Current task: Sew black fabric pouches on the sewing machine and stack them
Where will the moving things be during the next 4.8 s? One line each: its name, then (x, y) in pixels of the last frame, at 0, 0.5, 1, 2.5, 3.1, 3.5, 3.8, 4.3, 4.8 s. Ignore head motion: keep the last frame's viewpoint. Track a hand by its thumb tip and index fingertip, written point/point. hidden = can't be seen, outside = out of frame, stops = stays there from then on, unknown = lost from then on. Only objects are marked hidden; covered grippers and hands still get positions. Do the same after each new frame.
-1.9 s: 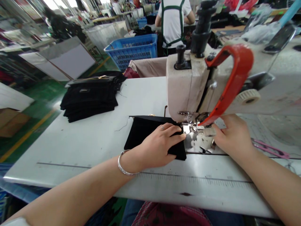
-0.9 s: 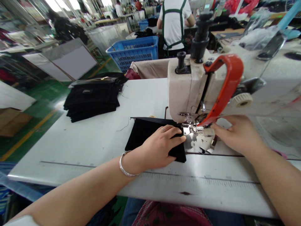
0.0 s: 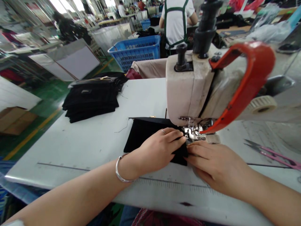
black fabric pouch: (153, 137) (156, 133) (157, 133) (157, 124) (157, 125) (157, 119) (157, 116) (157, 117) (150, 126)
left hand: (178, 150)/(187, 144) (183, 155)/(188, 154) (184, 153)/(187, 153) (181, 144)/(185, 144) (179, 146)/(185, 148) (178, 137)/(184, 140) (178, 131)/(182, 134) stops
right hand: (196, 161)/(185, 160) (196, 163)/(187, 163) (199, 163)/(188, 163) (196, 155)/(187, 150) (196, 153)/(187, 146) (195, 147)/(187, 140) (194, 146)/(186, 139) (193, 145)/(186, 138) (194, 148)/(187, 141)

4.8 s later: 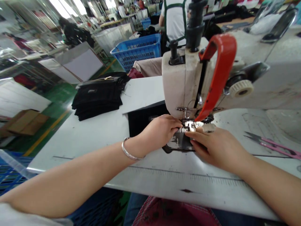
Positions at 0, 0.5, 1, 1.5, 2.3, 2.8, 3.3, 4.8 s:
black fabric pouch: (151, 121) (165, 165) (166, 158) stops
left hand: (177, 126)/(183, 127) (175, 139)/(186, 134) (156, 150)/(147, 137) (146, 152)/(142, 135) (180, 202)/(192, 195) (179, 196)/(191, 198) (181, 204)/(193, 201) (180, 200)/(188, 198)
right hand: (194, 141)/(187, 135) (196, 146)/(185, 143) (194, 156)/(193, 154) (189, 169)/(191, 164) (197, 207)/(189, 202) (201, 207)/(192, 203) (203, 210)/(193, 206) (196, 208)/(193, 206)

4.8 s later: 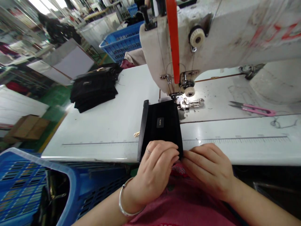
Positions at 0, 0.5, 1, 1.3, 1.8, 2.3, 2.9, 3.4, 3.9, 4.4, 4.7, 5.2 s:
black fabric pouch: (160, 129) (161, 130) (161, 131) (161, 130) (160, 125) (160, 123) (159, 108) (157, 96) (156, 89) (155, 88) (155, 89) (152, 120)
left hand: (172, 158)/(178, 155) (172, 162)/(179, 157) (172, 162)/(180, 158) (171, 163)/(179, 157) (176, 150)/(181, 134) (179, 144)/(182, 128) (170, 134)/(176, 134) (170, 116)/(175, 117) (170, 104)/(172, 106) (169, 103)/(173, 106) (169, 103)/(173, 106) (169, 120)/(175, 110)
right hand: (187, 165)/(183, 163) (187, 164)/(183, 162) (191, 164)/(188, 162) (187, 162)/(182, 157) (190, 163)/(180, 161) (185, 157)/(178, 158) (181, 138)/(175, 134) (179, 122)/(175, 116) (180, 115)/(177, 109) (180, 116)/(177, 110) (180, 115)/(177, 110) (187, 117)/(176, 115)

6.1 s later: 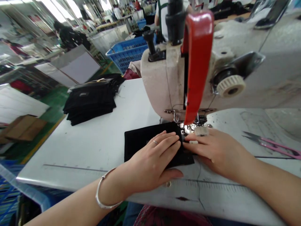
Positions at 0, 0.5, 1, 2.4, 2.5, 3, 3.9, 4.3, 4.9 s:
black fabric pouch: (155, 148) (156, 147) (156, 146) (153, 128) (153, 127) (152, 123) (153, 125) stops
left hand: (182, 173)/(183, 144) (179, 172)/(176, 140) (181, 171)/(182, 139) (181, 148)/(181, 135) (180, 146)/(180, 134) (177, 141)/(179, 136) (175, 139)/(177, 136) (178, 143)/(181, 144) (178, 142)/(182, 145)
right hand: (196, 149)/(184, 146) (192, 151)/(180, 140) (197, 150)/(186, 150) (198, 139)/(191, 133) (199, 137)/(193, 132) (189, 143)/(195, 143) (190, 138)/(189, 141) (191, 141)/(189, 141) (187, 143)/(185, 143)

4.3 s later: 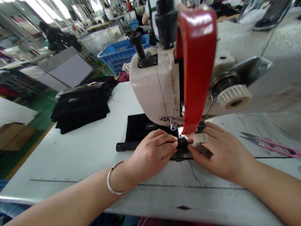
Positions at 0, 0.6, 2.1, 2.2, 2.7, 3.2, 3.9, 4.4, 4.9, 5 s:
black fabric pouch: (149, 132) (148, 131) (149, 123) (149, 123) (148, 123) (148, 122) hidden hidden hidden hidden
black fabric pouch: (80, 100) (80, 100) (80, 100) (80, 100) (80, 100) (80, 100) (80, 100) (80, 100) (87, 98) (98, 103)
left hand: (177, 148)/(180, 149) (176, 147)/(181, 150) (176, 135)/(177, 137) (175, 134)/(177, 136) (174, 133)/(177, 136) (176, 136)/(178, 138) unknown
right hand: (190, 145)/(188, 145) (186, 147)/(183, 147) (189, 137)/(185, 135) (189, 137)/(185, 135) (187, 136)/(183, 135) (186, 136)/(183, 137) (204, 137)/(198, 131) (183, 168)/(179, 161) (164, 169)/(159, 161) (164, 162)/(156, 157)

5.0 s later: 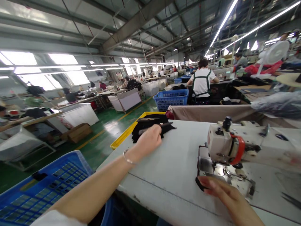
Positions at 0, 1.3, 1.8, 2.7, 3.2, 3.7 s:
black fabric pouch: (158, 129) outside outside (181, 185) (184, 174) (187, 173)
left hand: (168, 140)/(168, 138) outside/(217, 224) (211, 224)/(205, 210) (211, 181)/(215, 183) (206, 159)/(206, 154) (211, 157)/(212, 155)
right hand: (211, 184)/(201, 180) outside outside (231, 210)/(230, 210) (224, 191)/(207, 176) (226, 198)/(211, 182)

